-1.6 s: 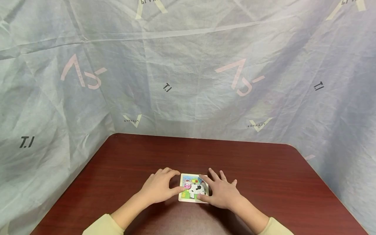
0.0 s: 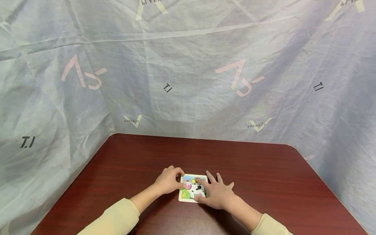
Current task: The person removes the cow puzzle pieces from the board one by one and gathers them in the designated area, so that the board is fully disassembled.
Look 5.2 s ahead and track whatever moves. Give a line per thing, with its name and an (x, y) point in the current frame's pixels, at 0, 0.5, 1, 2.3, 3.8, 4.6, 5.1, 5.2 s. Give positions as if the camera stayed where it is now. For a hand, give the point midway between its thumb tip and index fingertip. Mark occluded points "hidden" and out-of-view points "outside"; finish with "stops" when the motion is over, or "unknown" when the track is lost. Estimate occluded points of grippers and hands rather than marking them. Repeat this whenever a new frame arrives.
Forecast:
blue puzzle piece with cow's ear: (187, 180) (187, 180) (188, 178) (187, 179) (157, 179) (147, 179) stops
left hand: (187, 182) (186, 180) (186, 180) (185, 176) (156, 177) (147, 176) stops

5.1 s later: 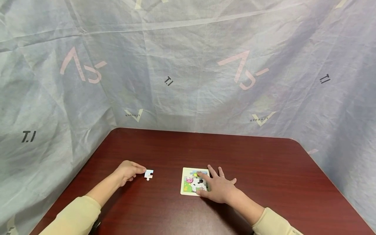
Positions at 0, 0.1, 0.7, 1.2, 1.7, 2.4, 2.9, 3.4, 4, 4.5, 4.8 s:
left hand: (148, 171) (148, 171) (149, 170) (164, 172) (180, 176) (189, 175) (192, 175) stops

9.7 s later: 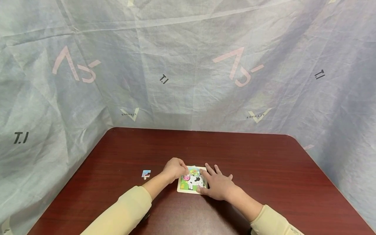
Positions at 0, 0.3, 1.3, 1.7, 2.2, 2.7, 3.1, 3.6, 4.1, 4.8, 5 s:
puzzle piece with yellow sunflower: (193, 170) (193, 170) (177, 166) (169, 168) (162, 172) (159, 173) stops
left hand: (189, 173) (188, 172) (174, 168) (165, 170) (157, 171) (155, 171) (157, 171) (172, 172) (191, 173) (199, 174) (199, 173)

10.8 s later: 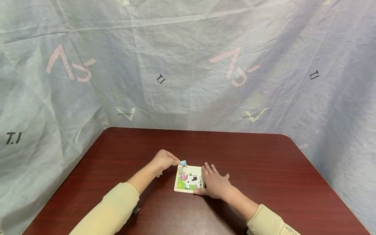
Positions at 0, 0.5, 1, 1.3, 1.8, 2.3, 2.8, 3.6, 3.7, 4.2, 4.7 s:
blue sky corner puzzle piece: (183, 166) (168, 168) (168, 174) (168, 174) (169, 175) hidden hidden hidden hidden hidden hidden
left hand: (180, 163) (166, 166) (167, 170) (168, 170) (174, 170) (183, 175) (186, 178) stops

